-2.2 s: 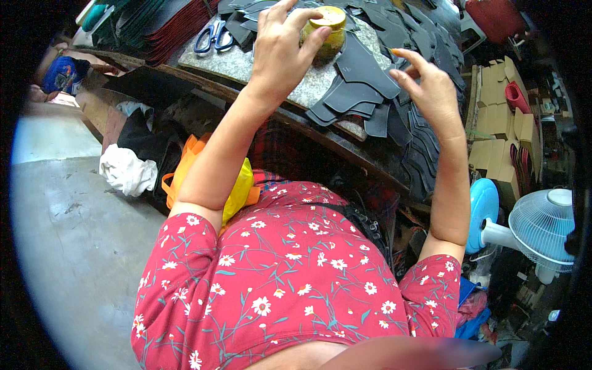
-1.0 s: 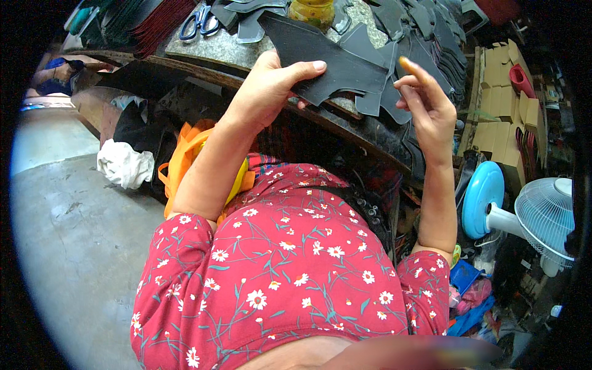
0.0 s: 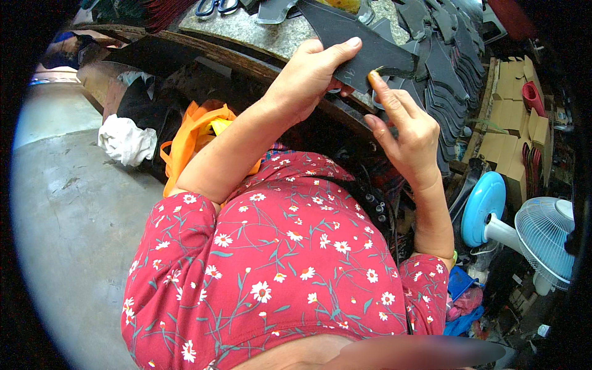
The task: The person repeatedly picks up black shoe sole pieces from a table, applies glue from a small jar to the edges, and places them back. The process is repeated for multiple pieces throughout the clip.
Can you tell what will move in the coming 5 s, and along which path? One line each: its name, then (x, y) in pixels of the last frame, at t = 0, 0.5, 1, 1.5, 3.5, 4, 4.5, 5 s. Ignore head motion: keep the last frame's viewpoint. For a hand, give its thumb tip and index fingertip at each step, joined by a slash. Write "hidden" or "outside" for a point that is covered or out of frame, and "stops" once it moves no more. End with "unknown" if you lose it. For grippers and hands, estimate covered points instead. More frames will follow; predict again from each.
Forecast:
black shoe piece: (361, 48) (372, 70) (441, 53) hidden hidden hidden hidden hidden
black shoe piece: (387, 37) (387, 37) (387, 37) (387, 37) (362, 58) (358, 44) (345, 37) (410, 61)
left hand: (355, 41)/(359, 51) (379, 83)/(380, 72) (341, 26)/(340, 15) outside (375, 82)/(378, 79) (372, 73)/(373, 74) (365, 62)/(363, 62) (367, 99)/(370, 90)
right hand: (369, 116)/(372, 73) (409, 91)/(419, 40) (453, 69)/(460, 45) (414, 26)/(412, 2) (407, 89)/(402, 57) (408, 115)/(393, 92) (389, 136)/(377, 113) (432, 81)/(453, 46)

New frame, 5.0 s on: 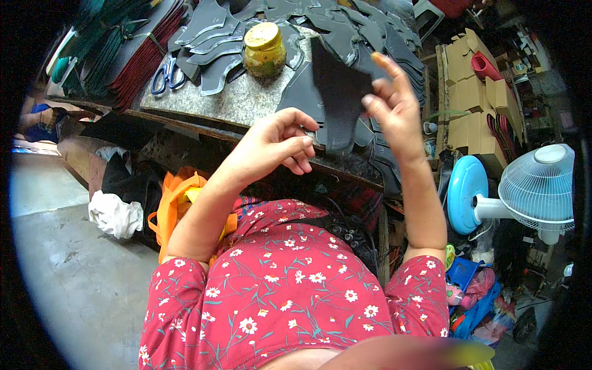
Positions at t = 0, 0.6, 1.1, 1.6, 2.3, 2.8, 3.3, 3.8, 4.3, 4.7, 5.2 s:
yellow jar lid: (262, 35) (262, 35) (262, 35) (262, 35) (258, 24) (264, 38) hidden hidden hidden hidden (261, 36)
black shoe piece: (340, 91) (358, 36) (322, 16) (326, 29) hidden hidden hidden hidden hidden hidden hidden
black shoe piece: (298, 95) (298, 95) (298, 95) (298, 95) (298, 95) (298, 95) (303, 91) (306, 109) (292, 103) (282, 94) (273, 90)
left hand: (310, 141)/(313, 130) (292, 133)/(297, 123) (266, 126)/(271, 116) (263, 103)/(264, 89) (262, 31)/(256, 21) (269, 48)/(258, 30) (292, 108)/(277, 95) (310, 136)/(311, 127) (302, 127)/(307, 115) (296, 116)/(302, 102) (293, 111)/(296, 94)
right hand: (368, 101)/(378, 58) (378, 42)/(378, 20) (341, 15)/outside (341, 16)/(334, 1) (274, 58)/(278, 35) (308, 80)/(314, 58) (362, 107)/(367, 79) (339, 106)/(358, 60) (343, 119)/(331, 95) (342, 143)/(326, 128) (337, 164)/(318, 152)

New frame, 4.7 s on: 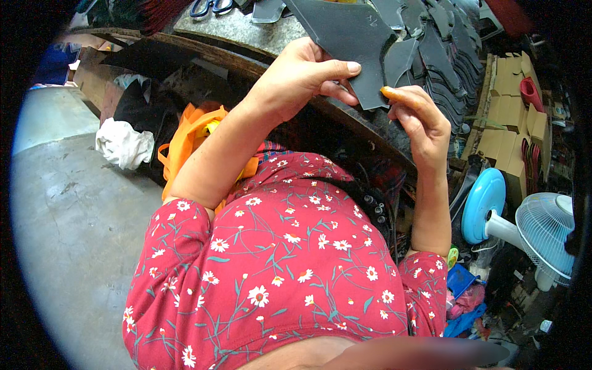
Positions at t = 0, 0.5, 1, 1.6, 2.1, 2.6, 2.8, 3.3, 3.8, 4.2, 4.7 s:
black shoe piece: (350, 39) (340, 32) (391, 27) outside hidden hidden hidden hidden hidden hidden hidden
black shoe piece: (325, 85) (325, 85) (325, 85) (325, 85) (368, 40) (356, 56) (347, 49) (345, 45) (338, 32) (341, 32) outside
left hand: (360, 66)/(365, 55) (356, 61)/(360, 45) (358, 83)/(362, 68) (330, 57)/(332, 42) (342, 65)/(338, 28) (358, 86)/(367, 75) (355, 78)/(364, 69) (355, 69)/(368, 61) (355, 53)/(363, 53) (352, 76)/(362, 68) (340, 66)/(346, 47)
right hand: (398, 110)/(386, 90) (386, 131)/(372, 112) (416, 51)/(423, 10) outside (409, 50)/(420, 13) (400, 75)/(407, 35) (394, 83)/(390, 48) (390, 101)/(380, 78) (388, 113)/(365, 97) (403, 98)/(399, 65) outside

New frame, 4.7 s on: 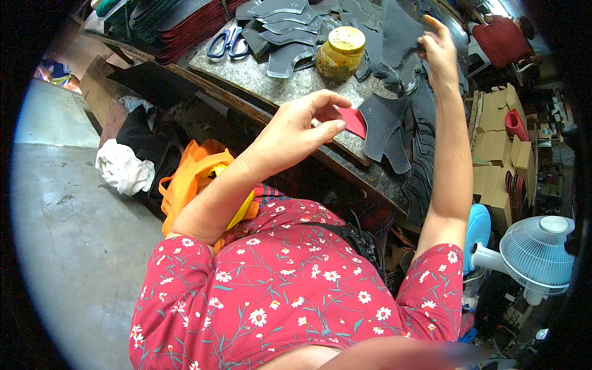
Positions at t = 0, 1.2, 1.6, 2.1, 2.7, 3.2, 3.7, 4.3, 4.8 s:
yellow jar lid: (346, 39) (343, 23) (348, 43) stops
black shoe piece: (382, 120) (382, 120) (382, 120) (385, 114) (356, 135) (345, 119) (347, 111) (345, 108) (414, 102)
left hand: (342, 125)/(348, 106) (342, 31)/(337, 23) (345, 59)/(343, 36) (369, 103)/(372, 74) (352, 135)/(351, 119) (339, 116)/(333, 113) (345, 110)/(343, 110) (343, 112)/(343, 108) (353, 134)/(358, 118)
right hand: (419, 37)/(423, 19) (345, 62)/(354, 39) (404, 102)/(406, 83) (384, 139)/(419, 103) (383, 154)/(414, 97) (399, 153)/(394, 130) (378, 172)/(386, 130) (351, 186)/(344, 160) (429, 120)/(440, 83)

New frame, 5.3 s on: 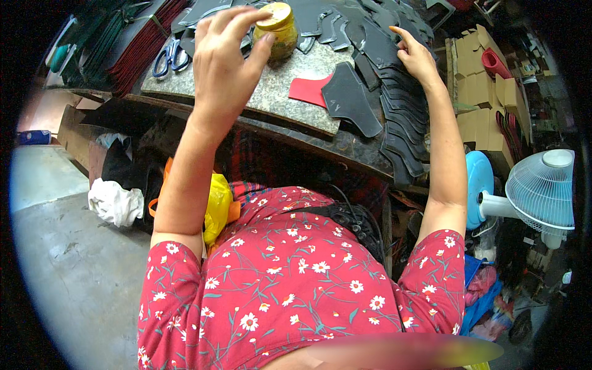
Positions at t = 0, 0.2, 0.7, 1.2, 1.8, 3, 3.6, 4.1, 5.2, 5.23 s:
yellow jar lid: (274, 15) (274, 15) (264, 3) (265, 6) hidden hidden hidden hidden (273, 17) (273, 17)
black shoe piece: (350, 98) (350, 98) (350, 98) (350, 98) (350, 98) (319, 111) (301, 103) (299, 99) (383, 39) (384, 37)
left hand: (269, 34)/(271, 17) (280, 24)/outside (264, 11)/(264, 4) (262, 7)/(264, 3) (294, 60)/(290, 38) (309, 84)/(324, 85) (293, 95)/(294, 90) (293, 85)/(297, 86) (288, 80)/(291, 67) (283, 75)/(285, 64)
right hand: (401, 51)/(392, 27) (401, 53)/(393, 31) (294, 38)/(288, 10) (272, 45)/(282, 23) (363, 91)/(366, 56) (351, 104)/(361, 51) (362, 113)/(353, 85) (358, 131)/(351, 98) (402, 49)/(401, 21) (402, 44)/(401, 18)

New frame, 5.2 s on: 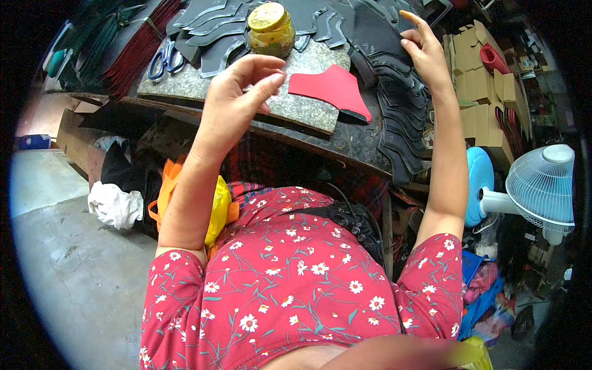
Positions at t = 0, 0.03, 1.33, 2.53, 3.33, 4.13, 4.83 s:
red and black shoe piece: (333, 89) (333, 89) (333, 89) (301, 80) (291, 71) (341, 82) (346, 3)
left hand: (283, 79)/(286, 66) (278, 74)/(280, 63) (278, 13)/(271, 3) (304, 85)/(316, 86) (294, 74)/(307, 77) (319, 121)/(322, 115) (307, 149)/(311, 133)
right hand: (399, 45)/(397, 17) (399, 41)/(397, 14) (310, 53)/(308, 23) (348, 114)/(339, 72) (341, 144)/(323, 120) (365, 92)/(376, 47) (362, 0)/outside

